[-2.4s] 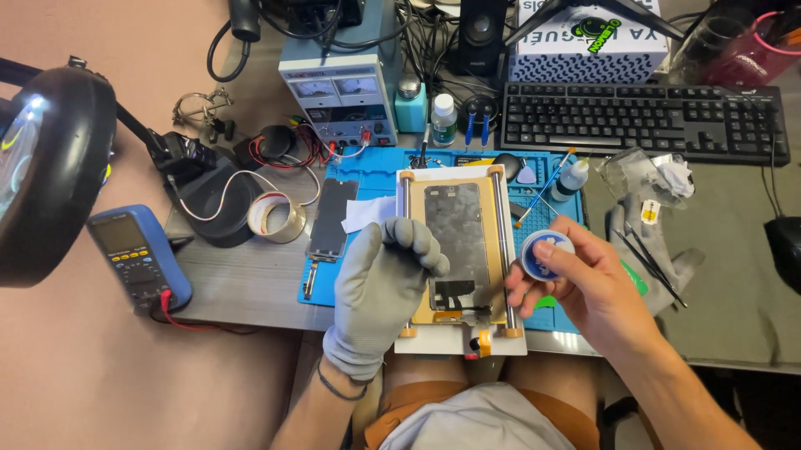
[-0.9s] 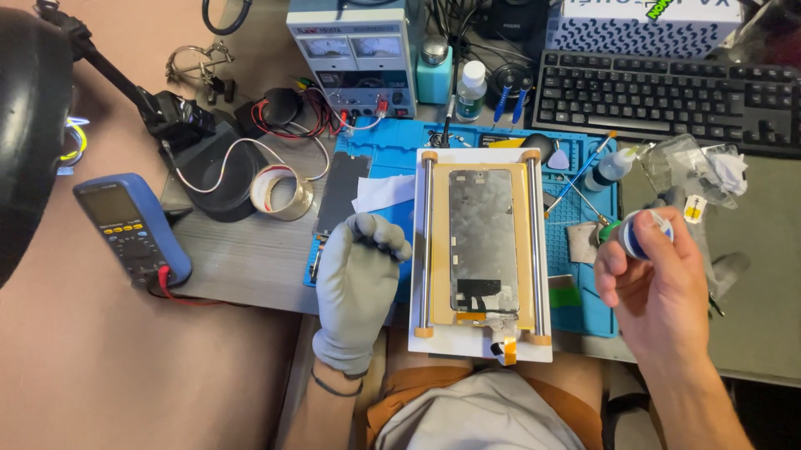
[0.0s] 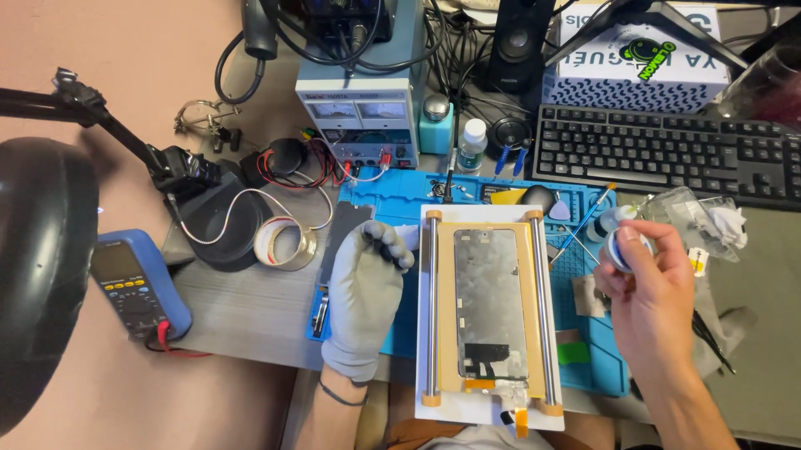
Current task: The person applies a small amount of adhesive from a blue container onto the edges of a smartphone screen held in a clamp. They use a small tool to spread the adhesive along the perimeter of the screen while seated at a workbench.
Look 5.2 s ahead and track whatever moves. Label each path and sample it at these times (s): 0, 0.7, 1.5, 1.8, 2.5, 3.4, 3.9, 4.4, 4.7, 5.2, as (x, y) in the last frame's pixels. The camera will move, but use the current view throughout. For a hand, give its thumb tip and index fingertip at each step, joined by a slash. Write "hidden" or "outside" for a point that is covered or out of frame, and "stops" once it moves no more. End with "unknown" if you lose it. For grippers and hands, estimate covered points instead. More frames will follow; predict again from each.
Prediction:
small round blue and white spool: (630, 249) (586, 255) (566, 256) (572, 238) (543, 182) (539, 180) (536, 181) stops
left hand: (360, 229)/(373, 238) (358, 226)/(375, 235) (365, 232)/(381, 240) (363, 233)/(380, 241) (355, 253)/(373, 254) (362, 261)/(381, 261) (362, 264)/(380, 263) (361, 264)/(380, 264) (372, 264)/(389, 265) (350, 265)/(383, 273)
right hand: (623, 233)/(628, 233) (576, 243)/(591, 234) (554, 244)/(555, 235) (558, 219)/(555, 227) (499, 194)/(519, 195) (495, 193)/(520, 196) (492, 194)/(517, 196) (487, 196)/(513, 198) stops

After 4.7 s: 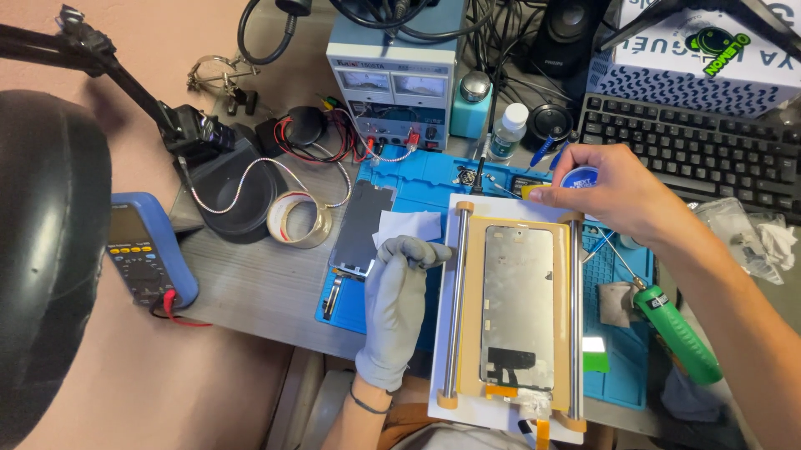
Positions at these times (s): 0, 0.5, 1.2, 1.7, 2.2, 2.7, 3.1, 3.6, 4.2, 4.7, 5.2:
small round blue and white spool: (579, 180) (577, 182) (583, 180) (591, 177) (574, 182) (573, 182) (578, 181) (597, 180) (609, 184) (618, 187) (604, 183)
left hand: (398, 256)/(417, 259) (374, 254)/(408, 266) (392, 257)/(419, 271) (397, 255)/(424, 264) (378, 270)/(412, 279) (388, 279)/(419, 288) (393, 276)/(425, 284) (398, 266)/(429, 273) (401, 252)/(431, 262) (400, 240)/(431, 254) (411, 253)/(429, 266)
right hand: (532, 194)/(558, 197) (528, 196)/(556, 199) (536, 196)/(560, 197) (541, 192)/(568, 197) (530, 200)/(555, 198) (527, 203)/(553, 202) (532, 201)/(558, 199) (547, 195)/(575, 198) (559, 200)/(583, 203) (564, 202)/(591, 207) (555, 200)/(581, 203)

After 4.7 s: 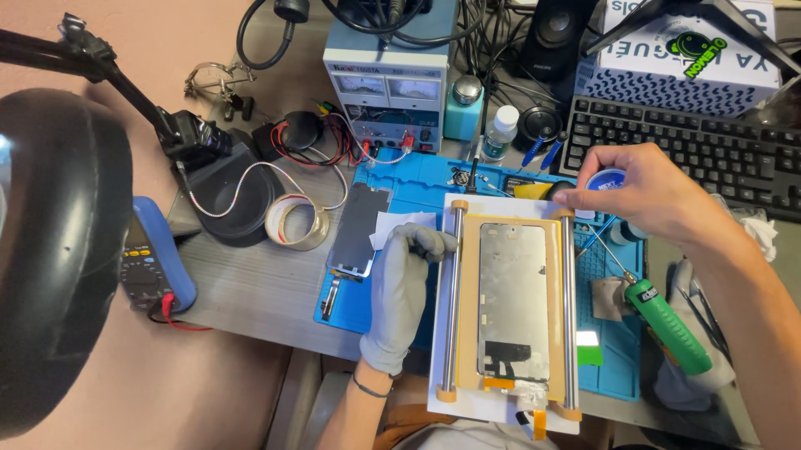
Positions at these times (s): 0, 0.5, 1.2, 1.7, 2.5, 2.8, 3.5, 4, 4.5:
small round blue and white spool: (607, 183) (594, 179) (578, 180) (570, 181) (569, 179) (579, 178) (599, 177) (590, 175) (574, 181)
left hand: (399, 237)/(429, 250) (409, 249)/(427, 262) (402, 268)/(421, 277) (400, 274)/(419, 284) (401, 277)/(422, 283) (408, 271)/(428, 278) (416, 258)/(439, 264) (409, 263)/(432, 270) (400, 279)/(422, 286)
right hand: (556, 198)/(581, 203) (547, 196)/(572, 199) (535, 198)/(559, 199) (525, 200)/(550, 200) (525, 199)/(550, 198) (537, 197)/(562, 197) (551, 195)/(578, 198) (546, 194)/(570, 194) (529, 202)/(555, 202)

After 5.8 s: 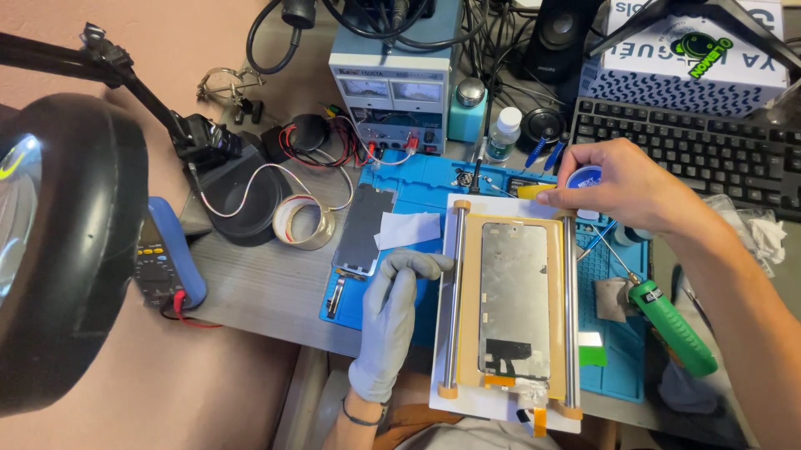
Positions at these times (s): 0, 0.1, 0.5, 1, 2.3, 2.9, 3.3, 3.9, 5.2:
small round blue and white spool: (584, 179) (588, 179) (602, 178) (607, 180) (598, 178) (584, 179) (581, 179) (574, 178) (557, 179)
left hand: (408, 268)/(430, 273) (411, 266)/(434, 272) (420, 258)/(441, 265) (424, 255)/(445, 262) (419, 257)/(443, 264) (417, 276)/(440, 280) (421, 288)/(443, 289) (419, 296)/(438, 296) (414, 314)/(437, 313)
right hand: (541, 198)/(566, 201) (544, 199)/(569, 201) (555, 197)/(580, 199) (558, 196)/(583, 201) (551, 194)/(577, 198) (539, 195)/(565, 199) (536, 195)/(562, 198) (531, 196)/(555, 198) (514, 202)/(541, 202)

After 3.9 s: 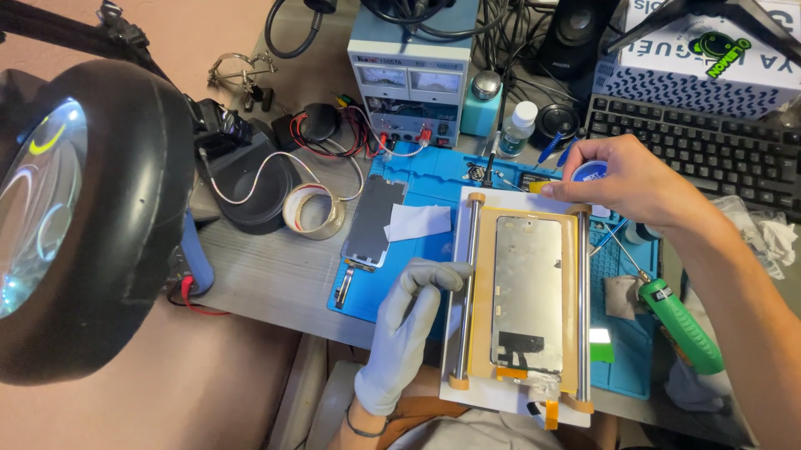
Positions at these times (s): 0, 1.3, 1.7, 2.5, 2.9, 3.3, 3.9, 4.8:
small round blue and white spool: (591, 172) (573, 173) (567, 173) (570, 175) (579, 173) (585, 171) (598, 171) (612, 175)
left hand: (434, 286)/(454, 286) (429, 304)/(452, 303) (428, 310)/(450, 309) (426, 306)/(448, 308) (436, 305)/(456, 304) (432, 290)/(451, 301) (431, 275)/(453, 285) (440, 258)/(461, 263)
right hand: (546, 190)/(570, 192) (529, 196)/(556, 196) (523, 196)/(550, 196) (525, 197)/(550, 198) (537, 192)/(559, 195) (540, 192)/(566, 195) (553, 189)/(581, 193) (568, 183)/(592, 186)

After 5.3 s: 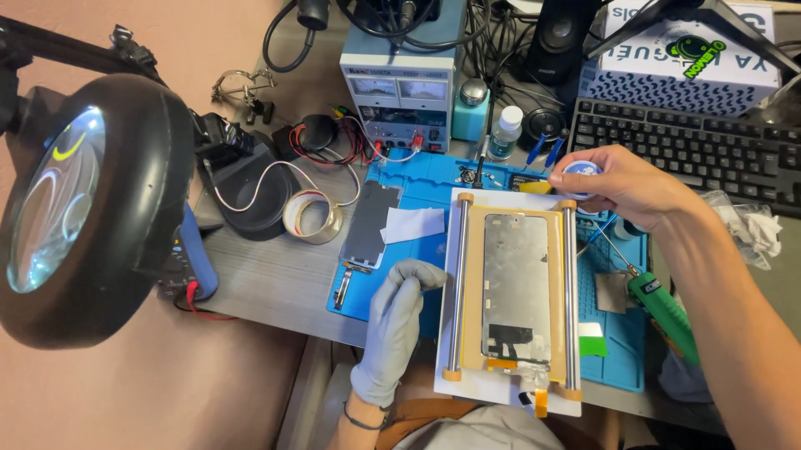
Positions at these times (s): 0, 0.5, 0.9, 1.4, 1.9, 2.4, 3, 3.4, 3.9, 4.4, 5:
small round blue and white spool: (581, 177) (581, 181) (580, 184) (586, 187) (592, 176) (605, 180) (638, 173) (631, 174) (604, 184) (591, 189) (600, 189)
left hand: (412, 279)/(430, 279) (409, 292)/(427, 294) (407, 299)/(423, 299) (405, 307)/(423, 306) (407, 304)/(424, 305) (410, 290)/(428, 293) (432, 260)/(451, 262) (423, 260)/(446, 267) (403, 289)/(423, 293) (392, 312)/(412, 317) (396, 300)/(416, 306)
right hand: (550, 180)/(553, 188) (555, 180)/(550, 184) (557, 180)/(551, 189) (567, 182)/(560, 190) (573, 174)/(565, 172) (588, 171)/(584, 174) (623, 158)/(619, 162) (617, 158)/(612, 163) (588, 168)/(586, 173) (571, 180)/(568, 186) (583, 181)/(580, 184)

